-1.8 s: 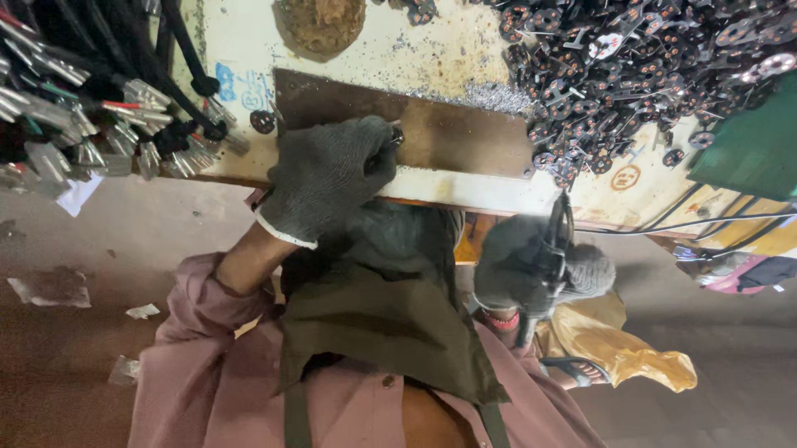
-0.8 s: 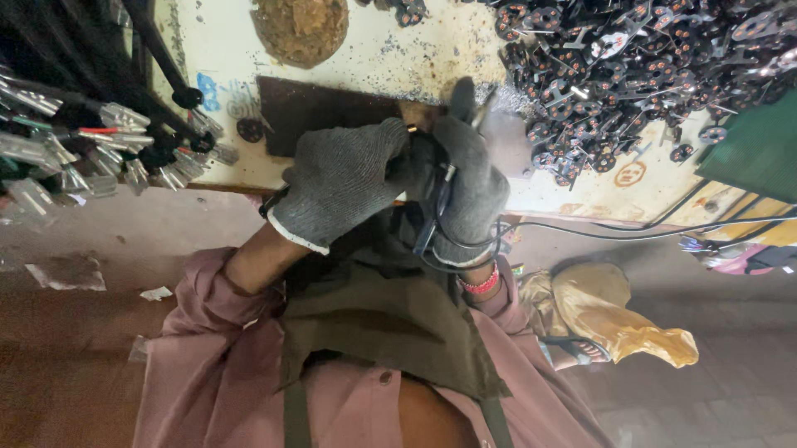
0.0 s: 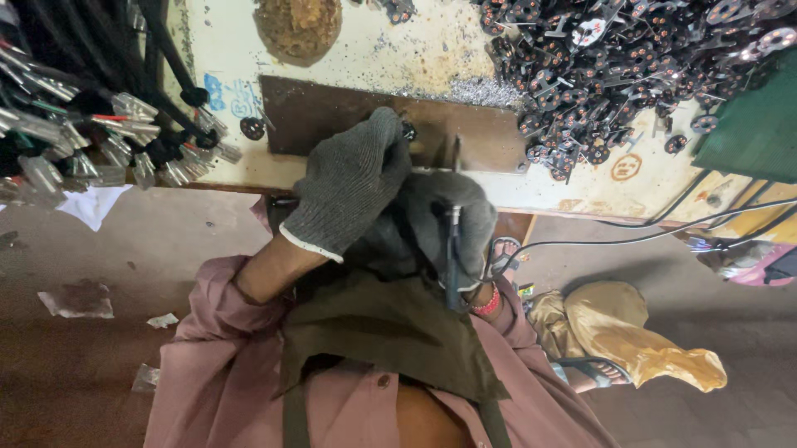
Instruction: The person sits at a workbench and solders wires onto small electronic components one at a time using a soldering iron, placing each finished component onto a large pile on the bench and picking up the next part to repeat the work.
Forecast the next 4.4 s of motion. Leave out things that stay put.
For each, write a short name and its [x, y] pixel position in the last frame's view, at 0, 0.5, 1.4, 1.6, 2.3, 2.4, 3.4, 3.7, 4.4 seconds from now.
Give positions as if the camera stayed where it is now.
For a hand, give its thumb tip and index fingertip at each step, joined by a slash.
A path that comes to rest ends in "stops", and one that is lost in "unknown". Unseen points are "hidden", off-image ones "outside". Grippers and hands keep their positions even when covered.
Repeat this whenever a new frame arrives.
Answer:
soldering iron with blue handle: [455, 218] [478, 188] [480, 189] [477, 183] [490, 203] [502, 207] [450, 185] [451, 183] [449, 189]
round black component with metal tab: [407, 129] [399, 113] [413, 122] [402, 109] [403, 115] [316, 63] [403, 144] [404, 139] [407, 145]
black cable with red and green wires: hidden [393, 143] [399, 144] [394, 134] [409, 156] [320, 102] [400, 176] [399, 162] [420, 188]
left hand: [404, 141]/[389, 142] [392, 174]/[395, 156] [395, 174]/[392, 163] [395, 166]/[391, 155] [395, 165]/[391, 160] [341, 133]/[333, 127] [389, 176]/[385, 163] [385, 163]/[385, 144] [403, 179]/[404, 162]
right hand: [436, 190]/[431, 180] [466, 172]/[468, 153] [432, 169]/[465, 145] [435, 168]/[464, 142] [461, 173]/[503, 163] [458, 171]/[499, 167] [409, 169]/[434, 145] [404, 164]/[428, 143] [410, 166]/[427, 137]

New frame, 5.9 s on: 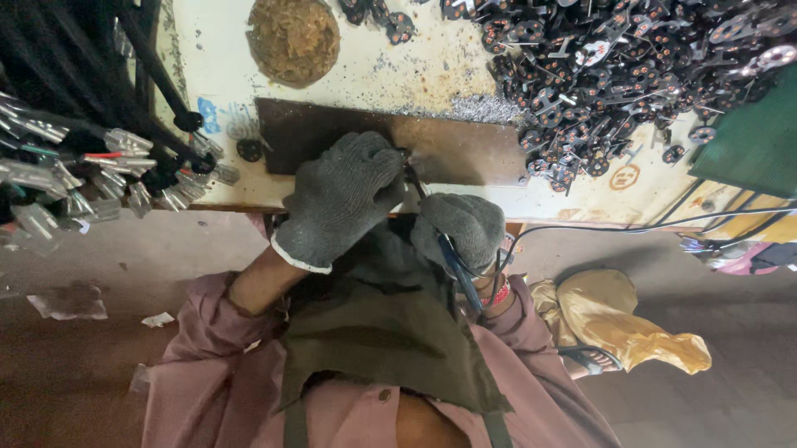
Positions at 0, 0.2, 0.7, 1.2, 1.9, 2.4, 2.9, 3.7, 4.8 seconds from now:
soldering iron with blue handle: [446, 239] [446, 236] [452, 237] [447, 236] [450, 231] [553, 261] [481, 155] [535, 229] [489, 198]
round black component with metal tab: [405, 156] [405, 154] [408, 154] [407, 159] [405, 155] [373, 149] [368, 147] [369, 147] [404, 155]
left hand: [396, 188]/[395, 169] [396, 177]/[394, 163] [398, 174]/[398, 158] [401, 185]/[396, 168] [397, 187]/[392, 169] [371, 162]/[365, 159] [357, 148]/[345, 159] [359, 155]/[346, 161] [396, 163]/[382, 167]
right hand: [416, 219]/[429, 208] [420, 218]/[435, 204] [432, 212]/[441, 204] [435, 206]/[441, 202] [419, 214]/[436, 202] [490, 205]/[496, 201] [435, 89]/[458, 76] [496, 189]/[496, 166] [457, 151]/[479, 143]

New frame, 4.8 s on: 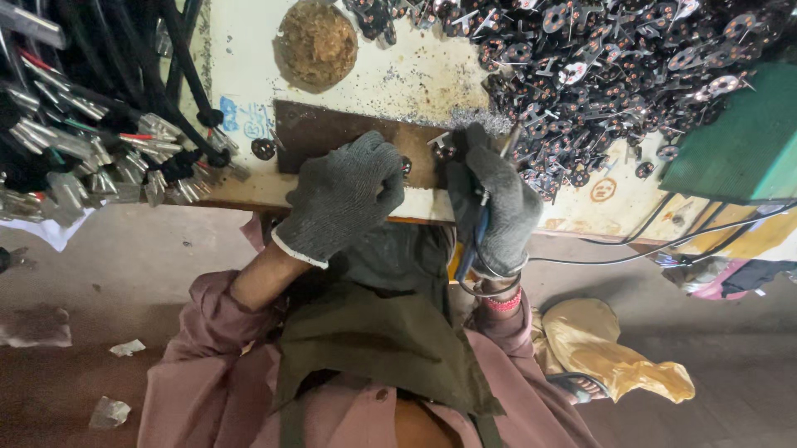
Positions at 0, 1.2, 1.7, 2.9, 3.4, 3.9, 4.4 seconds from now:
soldering iron with blue handle: [483, 205] [491, 212] [490, 204] [471, 228] [466, 234] [473, 241] [481, 231]
round black component with metal tab: [405, 165] [430, 194] hidden hidden hidden hidden hidden
round black component with metal tab: [264, 148] [264, 148] hidden hidden hidden [419, 99] [419, 102]
black cable with red and green wires: hidden outside outside [408, 219] [358, 230] [390, 229] [391, 196]
left hand: [396, 173]/[384, 175] [380, 198]/[381, 178] [340, 148]/[334, 98] [401, 230]/[401, 221] [267, 163]/[250, 153] [382, 151]/[404, 110] [381, 208]/[380, 194]
right hand: [453, 164]/[475, 154] [487, 177]/[485, 174] [481, 176]/[485, 168] [447, 191]/[460, 187] [436, 212]/[444, 197] [439, 226]/[443, 200] [471, 222]/[454, 187]

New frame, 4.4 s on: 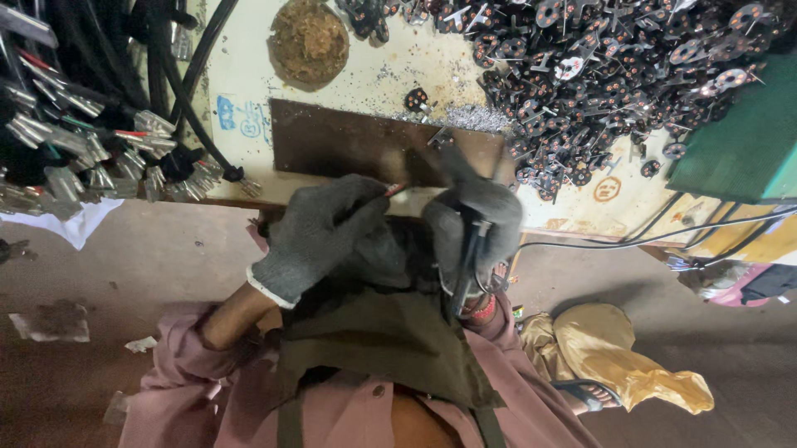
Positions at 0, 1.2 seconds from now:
soldering iron with blue handle: [479, 230] [473, 215]
right hand: [469, 221]/[452, 186] [417, 201]/[458, 184]

